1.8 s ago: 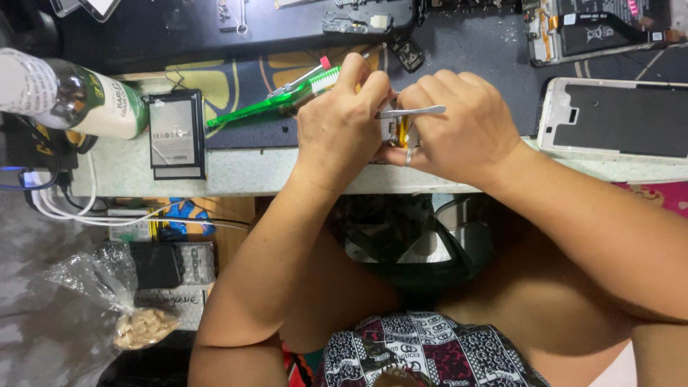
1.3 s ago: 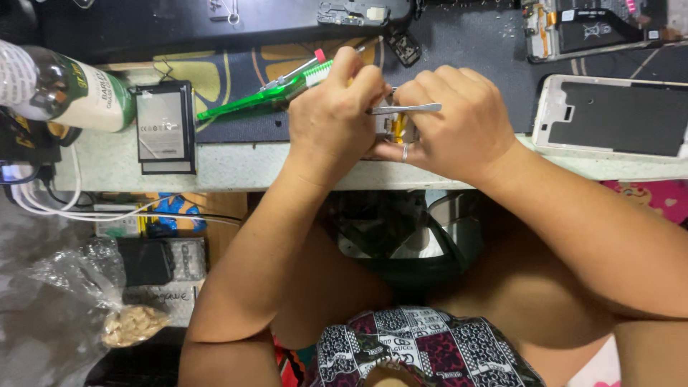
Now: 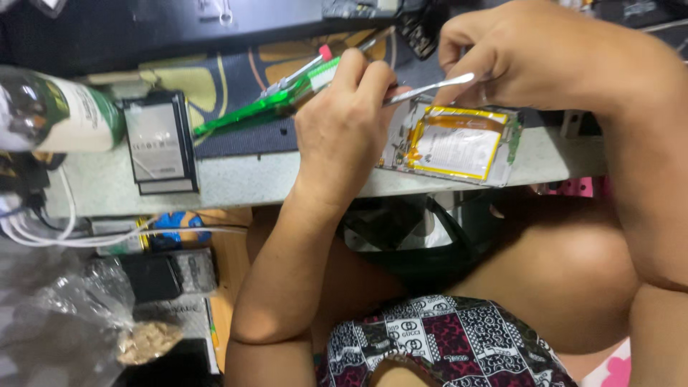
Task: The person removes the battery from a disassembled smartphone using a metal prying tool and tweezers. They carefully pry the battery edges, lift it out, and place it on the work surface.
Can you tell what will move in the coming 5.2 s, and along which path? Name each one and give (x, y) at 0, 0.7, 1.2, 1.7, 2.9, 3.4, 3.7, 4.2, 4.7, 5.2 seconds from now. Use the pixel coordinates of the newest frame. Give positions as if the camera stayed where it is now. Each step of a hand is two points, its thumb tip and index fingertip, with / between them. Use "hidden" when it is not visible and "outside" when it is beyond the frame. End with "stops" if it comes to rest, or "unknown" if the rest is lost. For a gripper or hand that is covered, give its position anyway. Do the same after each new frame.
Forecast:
flat metal prying tool: (402, 97) (401, 101) (397, 105) (390, 109) (390, 115) (391, 112) (396, 113) (370, 132) (356, 198) (385, 193)
left hand: (403, 91)/(389, 86) (413, 89)/(394, 88) (407, 91)/(388, 94) (409, 91)/(390, 93) (403, 86)/(390, 94) (403, 86)/(383, 88) (406, 87)/(385, 92) (362, 161)/(357, 142) (356, 219)/(376, 181) (382, 208)/(389, 179)
right hand: (468, 103)/(448, 95) (473, 108)/(447, 96) (459, 114)/(444, 98) (428, 135)/(452, 106) (437, 137)/(441, 110) (442, 181)/(443, 106) (440, 182)/(440, 109) (474, 150)/(429, 107) (479, 138)/(432, 116) (470, 143)/(431, 123)

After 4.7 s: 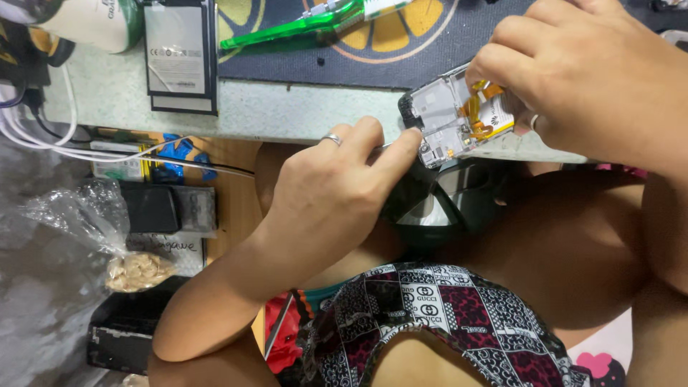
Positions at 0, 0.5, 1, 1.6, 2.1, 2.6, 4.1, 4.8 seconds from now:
opened smartphone with yellow-edged battery: (486, 104) (483, 108) (475, 129) (471, 134) (469, 135) (474, 133) (479, 116) (477, 132)
flat metal prying tool: (383, 151) (415, 152) (443, 153) (441, 160) (438, 161) (441, 158) (440, 149) (443, 166)
left hand: (378, 175)/(411, 134) (409, 168)/(423, 134) (404, 192)/(439, 161) (401, 191)/(437, 160) (394, 193)/(434, 162) (405, 186)/(436, 161) (403, 166)/(430, 152) (403, 208)/(429, 181)
right hand: (526, 108)/(480, 73) (516, 112)/(478, 81) (506, 157)/(461, 113) (499, 165)/(466, 118) (497, 172)/(469, 121) (492, 172)/(474, 122) (483, 164)/(478, 103) (498, 159)/(472, 127)

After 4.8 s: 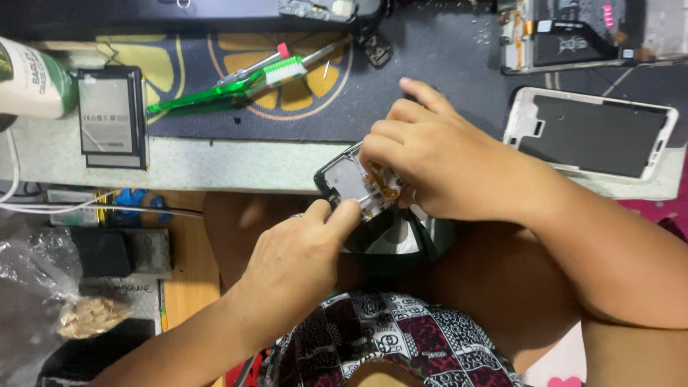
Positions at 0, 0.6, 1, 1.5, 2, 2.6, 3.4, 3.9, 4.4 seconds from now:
opened smartphone with yellow-edged battery: (382, 172) (385, 172) (388, 175) (385, 174) (387, 149) (386, 146) (389, 142) (387, 148) (389, 153)
flat metal prying tool: (360, 202) (363, 204) (364, 204) (361, 205) (346, 190) (345, 184) (356, 183) (356, 187) (361, 190)
left hand: (328, 241)/(348, 216) (329, 233)/(353, 208) (335, 225)/(356, 208) (333, 224)/(355, 205) (319, 213)/(338, 198) (311, 207)/(330, 188) (343, 201)/(345, 189) (336, 209)/(344, 199) (336, 215)/(355, 196)
right hand: (406, 193)/(373, 169) (408, 204)/(376, 171) (404, 201)/(378, 172) (403, 202)/(381, 171) (398, 177)/(366, 134) (397, 147)/(359, 118) (379, 169)/(363, 118) (381, 176)/(359, 120) (385, 188)/(353, 123)

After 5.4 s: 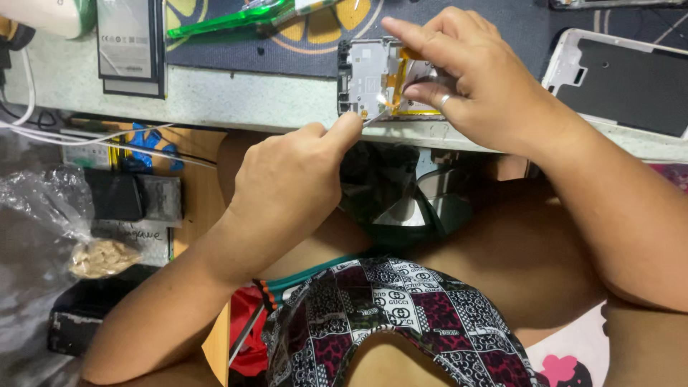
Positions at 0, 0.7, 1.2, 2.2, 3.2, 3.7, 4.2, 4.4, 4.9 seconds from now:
opened smartphone with yellow-edged battery: (419, 82) (418, 85) (416, 89) (419, 78) (419, 82) (422, 84) (423, 83) (423, 87) (434, 91)
flat metal prying tool: (367, 123) (372, 128) (377, 135) (360, 121) (374, 95) (378, 98) (367, 99) (369, 107) (379, 131)
left hand: (327, 151)/(351, 125) (349, 144)/(355, 135) (353, 157)/(368, 143) (320, 156)/(337, 141) (329, 133)/(343, 116) (330, 130)/(355, 107) (334, 113)/(344, 105) (353, 114)/(358, 109) (349, 153)/(361, 147)
right hand: (413, 96)/(393, 33) (424, 93)/(394, 50) (400, 103)/(386, 55) (400, 83)/(407, 43) (409, 76)/(433, 59) (411, 74)/(434, 59) (412, 74)/(434, 58) (408, 79)/(431, 61) (406, 92)/(430, 71)

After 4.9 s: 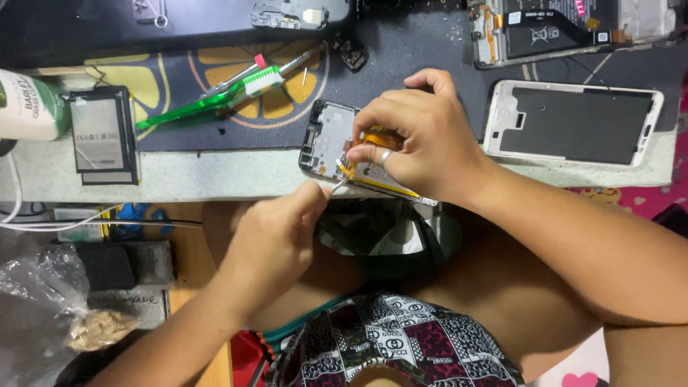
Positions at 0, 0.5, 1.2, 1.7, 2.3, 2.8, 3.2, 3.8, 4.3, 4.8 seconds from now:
opened smartphone with yellow-edged battery: (372, 153) (371, 156) (365, 153) (378, 172) (383, 168) (373, 143) (373, 142) (368, 140) (367, 144) (380, 167)
flat metal prying tool: (333, 189) (339, 194) (333, 177) (343, 204) (353, 201) (334, 180) (339, 170) (332, 163) (330, 170) (355, 203)
left hand: (308, 211)/(318, 205) (329, 214)/(331, 213) (297, 210)/(315, 188) (317, 226)/(331, 215) (332, 223)/(353, 205) (297, 219)/(311, 198) (302, 209)/(312, 192) (291, 192)/(326, 158) (311, 183)/(321, 172) (328, 232)/(342, 218)
right hand: (349, 156)/(365, 137) (349, 165)/(364, 147) (358, 152)/(368, 136) (359, 183)/(369, 159) (363, 182)/(369, 158) (363, 128)/(368, 120) (363, 125)/(368, 119) (350, 127)/(370, 115) (349, 134)/(367, 120) (355, 178)/(366, 156)

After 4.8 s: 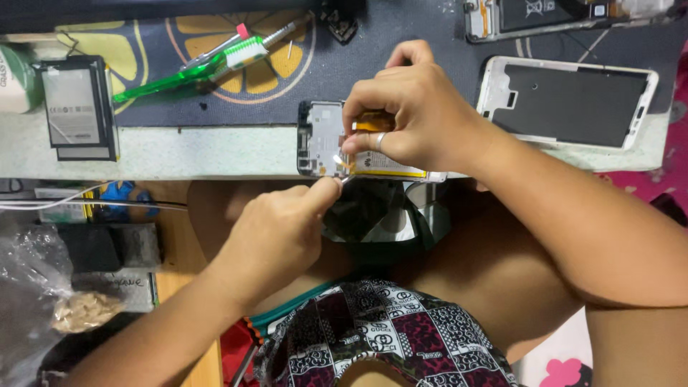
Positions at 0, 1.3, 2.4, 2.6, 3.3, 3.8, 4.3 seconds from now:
opened smartphone with yellow-edged battery: (370, 142) (371, 127) (379, 143) (382, 142) (370, 120) (385, 132) (383, 133)
flat metal prying tool: (344, 181) (343, 154) (363, 184) (367, 181) (345, 161) (370, 173) (371, 176)
left hand: (315, 212)/(330, 197) (301, 185)/(322, 170) (336, 212)/(360, 188) (336, 211)/(364, 186) (313, 192)/(327, 175) (345, 198)/(365, 175) (349, 199)/(370, 177)
right hand: (343, 154)/(355, 130) (355, 126)/(368, 110) (357, 158)/(368, 132) (359, 160)/(370, 136) (357, 114)/(364, 100) (360, 138)/(371, 116) (362, 145)/(374, 125)

